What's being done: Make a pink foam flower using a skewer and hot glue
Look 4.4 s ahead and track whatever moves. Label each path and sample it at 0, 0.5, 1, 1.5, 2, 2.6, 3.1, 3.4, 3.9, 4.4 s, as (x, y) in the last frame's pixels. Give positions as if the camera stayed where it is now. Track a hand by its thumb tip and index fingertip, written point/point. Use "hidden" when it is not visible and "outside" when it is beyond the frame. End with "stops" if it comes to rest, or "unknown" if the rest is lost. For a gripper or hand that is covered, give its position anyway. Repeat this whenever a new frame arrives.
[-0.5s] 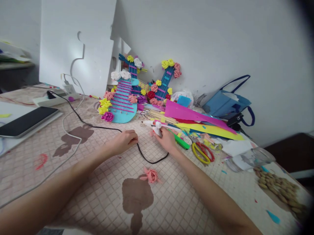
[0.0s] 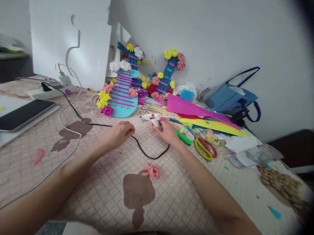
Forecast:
wooden skewer: hidden hidden (184, 147) (183, 146) (187, 151) (174, 160) (171, 161) (172, 156) (181, 178) (181, 185)
left hand: (133, 131)/(134, 133) (140, 141)/(141, 141) (143, 140)/(143, 144) (145, 151)/(145, 152) (146, 161)/(147, 163) (149, 168)/(147, 169) (147, 174)/(147, 173) (147, 178)/(147, 177) (139, 174)/(143, 179) (155, 182)/(157, 178)
right hand: (154, 127)/(157, 124) (156, 126)/(158, 122) (173, 124)/(171, 123) (178, 143)/(179, 144) (182, 146)/(181, 148) (168, 164)/(168, 166) (167, 166)/(163, 166) (163, 158)/(162, 156) (171, 176)/(166, 173) (168, 183)/(164, 181)

